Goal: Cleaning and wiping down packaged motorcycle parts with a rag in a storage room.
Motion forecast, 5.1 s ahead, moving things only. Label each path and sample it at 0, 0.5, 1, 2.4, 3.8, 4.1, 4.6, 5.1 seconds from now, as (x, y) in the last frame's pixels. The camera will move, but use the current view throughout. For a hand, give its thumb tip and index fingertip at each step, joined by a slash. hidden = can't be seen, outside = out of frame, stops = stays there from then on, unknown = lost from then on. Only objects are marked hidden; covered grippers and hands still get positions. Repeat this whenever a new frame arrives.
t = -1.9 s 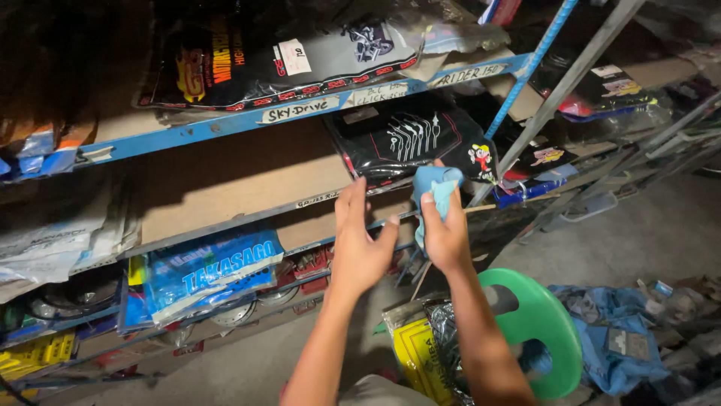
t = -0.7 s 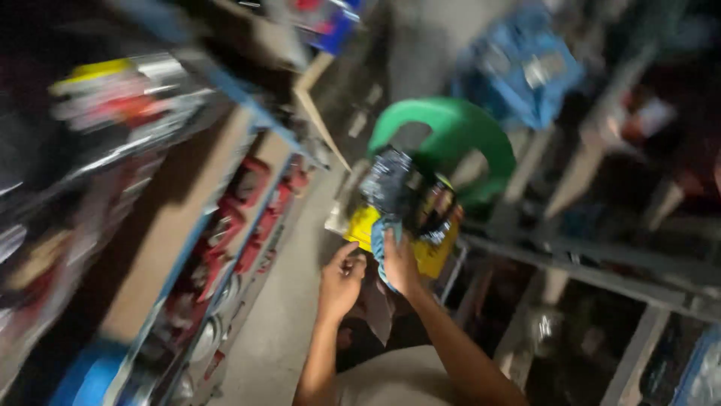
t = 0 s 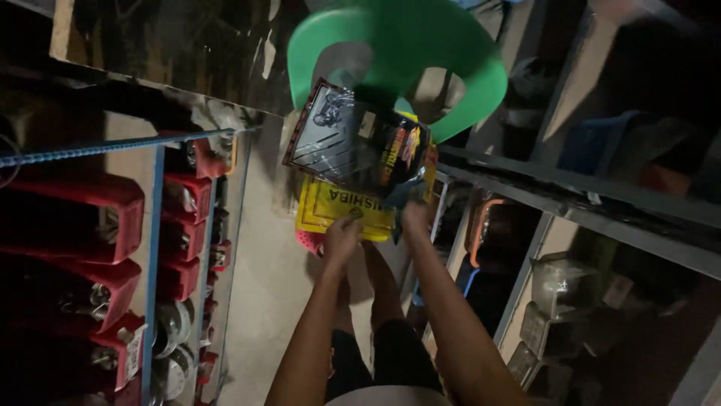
blue rag: (404, 198) (397, 250) (438, 213) outside outside outside outside outside
black and grey cable package with red border: (360, 144) (352, 164) (300, 204) (122, 392) outside outside outside outside
left hand: (359, 221)/(354, 218) (362, 200)/(346, 211) (306, 247)/(299, 230) outside outside outside outside outside
right hand: (414, 210)/(410, 216) (411, 240)/(405, 269) (439, 219)/(432, 223) outside outside outside outside outside

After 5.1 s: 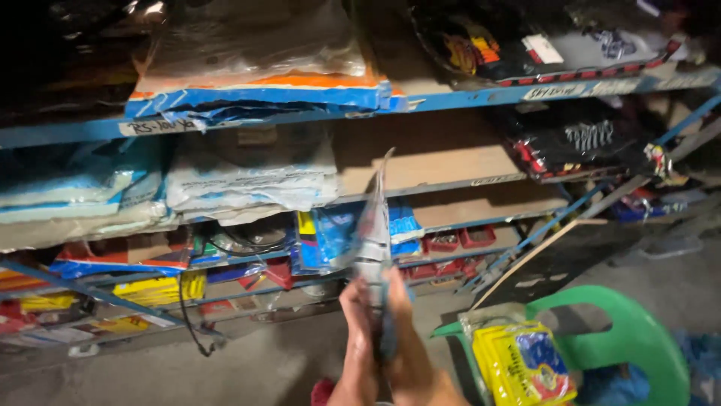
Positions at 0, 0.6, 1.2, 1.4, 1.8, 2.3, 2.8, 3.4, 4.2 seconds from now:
blue rag: (389, 319) (485, 325) (536, 303) (499, 323) (409, 342) (363, 344) (381, 363) (503, 313) (502, 305)
black and grey cable package with red border: (374, 259) (494, 270) (551, 282) (515, 274) (421, 293) (357, 316) (386, 315) (527, 297) (507, 303)
left hand: (371, 343)/(380, 293) (500, 339)/(480, 282) (564, 346)/(544, 286) (521, 351)/(519, 297) (398, 369)/(410, 298) (328, 349)/(351, 278) (354, 347)/(369, 277) (509, 324)/(481, 264) (505, 322)/(483, 275)
right hand: (379, 314)/(369, 275) (469, 326)/(467, 298) (530, 326)/(521, 269) (494, 323)/(478, 283) (422, 385)/(411, 316) (351, 385)/(351, 321) (364, 343)/(369, 320) (526, 365)/(468, 303) (519, 344)/(488, 289)

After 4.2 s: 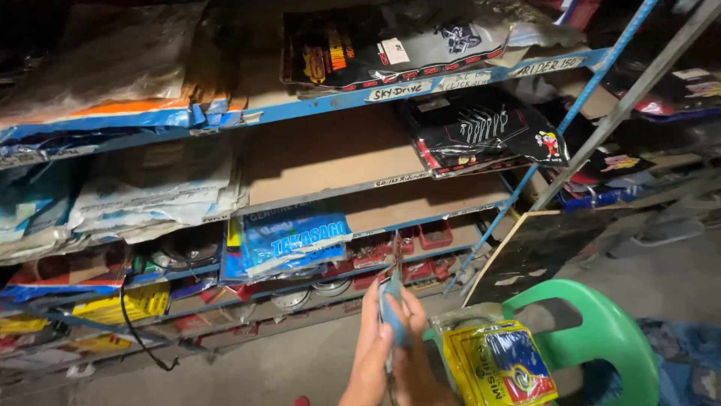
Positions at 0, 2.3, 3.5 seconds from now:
blue rag: (393, 312) (370, 305) (203, 350)
black and grey cable package with red border: (397, 310) (375, 283) (212, 290)
left hand: (384, 328)/(383, 284) (365, 315)/(354, 283) (162, 350)/(203, 295)
right hand: (401, 350)/(386, 298) outside/(371, 376) (193, 388)/(216, 337)

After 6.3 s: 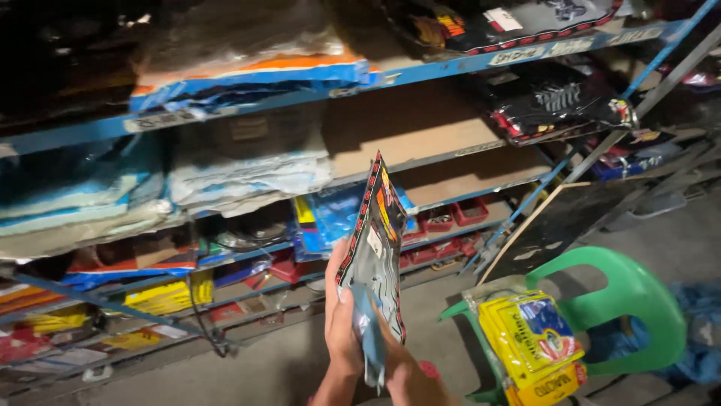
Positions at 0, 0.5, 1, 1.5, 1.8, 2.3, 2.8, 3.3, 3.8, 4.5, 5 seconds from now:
blue rag: (368, 329) (418, 326) (400, 307) (345, 359) (348, 322) (399, 297) (441, 278) (401, 286) (317, 320) (353, 341) (418, 333)
black and grey cable package with red border: (375, 254) (426, 245) (397, 266) (355, 285) (356, 285) (393, 273) (413, 250) (397, 261) (337, 284) (359, 285) (396, 274)
left hand: (350, 294)/(346, 246) (419, 313)/(386, 254) (370, 309)/(382, 287) (314, 340)/(329, 272) (329, 364)/(337, 290) (395, 340)/(383, 271) (425, 303)/(424, 271) (399, 333)/(378, 275) (297, 318)/(324, 288) (340, 326)/(342, 280) (391, 298)/(376, 273)
right hand: outside/(385, 361) (426, 314)/(407, 285) (423, 334)/(387, 288) (354, 364)/(346, 331) (358, 381)/(351, 319) (415, 332)/(395, 283) (456, 304)/(429, 284) (416, 312)/(391, 281) (330, 362)/(314, 310) (365, 361)/(353, 316) (436, 363)/(401, 327)

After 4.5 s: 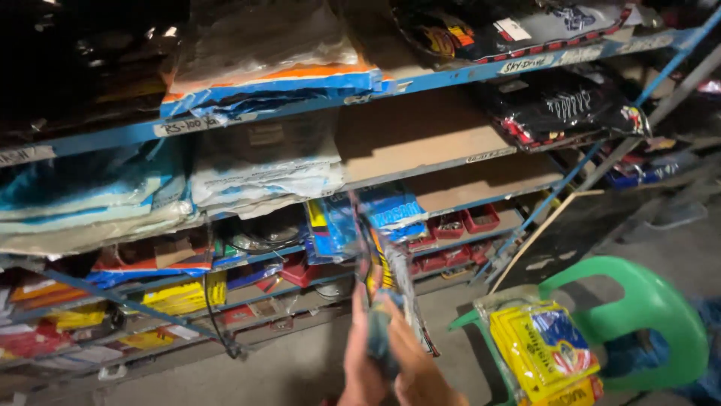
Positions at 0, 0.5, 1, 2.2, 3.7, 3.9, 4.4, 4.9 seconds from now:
blue rag: (381, 336) (442, 331) (426, 311) (391, 313) (376, 322) (359, 327) (367, 309) (407, 310)
black and grey cable package with red border: (385, 282) (415, 275) (426, 271) (390, 301) (387, 278) (375, 288) (354, 288) (414, 264)
left hand: (369, 320)/(367, 277) (412, 298)/(396, 274) (446, 313)/(413, 271) (351, 325)/(379, 282) (374, 348)/(371, 287) (348, 363)/(350, 292) (330, 377)/(344, 301) (413, 328)/(397, 269)
right hand: (394, 355)/(378, 313) (461, 360)/(425, 325) (444, 324)/(420, 301) (395, 352)/(379, 303) (391, 308)/(371, 302) (359, 349)/(358, 307) (364, 365)/(366, 336) (430, 311)/(405, 279)

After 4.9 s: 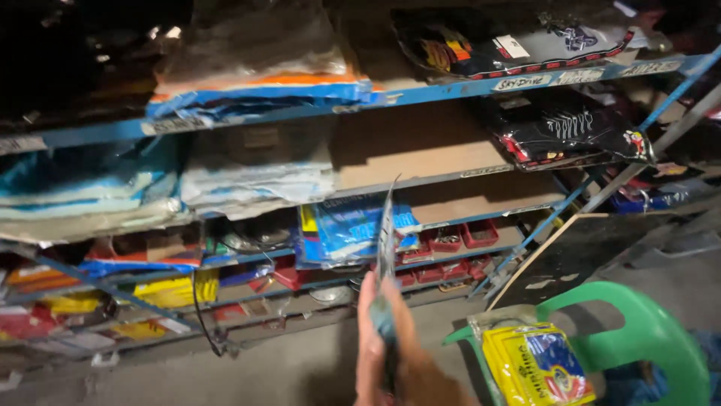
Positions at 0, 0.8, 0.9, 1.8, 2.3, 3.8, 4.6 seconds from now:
blue rag: (383, 321) (415, 330) (392, 344) (322, 360) (363, 336) (337, 327) (364, 340)
black and grey cable package with red border: (386, 276) (435, 268) (412, 265) (366, 263) (390, 266) (354, 268) (396, 295)
left hand: (375, 341)/(372, 279) (420, 341)/(401, 276) (385, 332)/(381, 265) (318, 310)/(346, 263) (357, 306)/(371, 262) (334, 308)/(349, 271) (351, 309)/(373, 266)
right hand: (405, 324)/(385, 290) (417, 338)/(407, 307) (398, 352)/(383, 327) (319, 353)/(334, 312) (362, 339)/(372, 292) (327, 332)/(333, 280) (380, 300)/(358, 290)

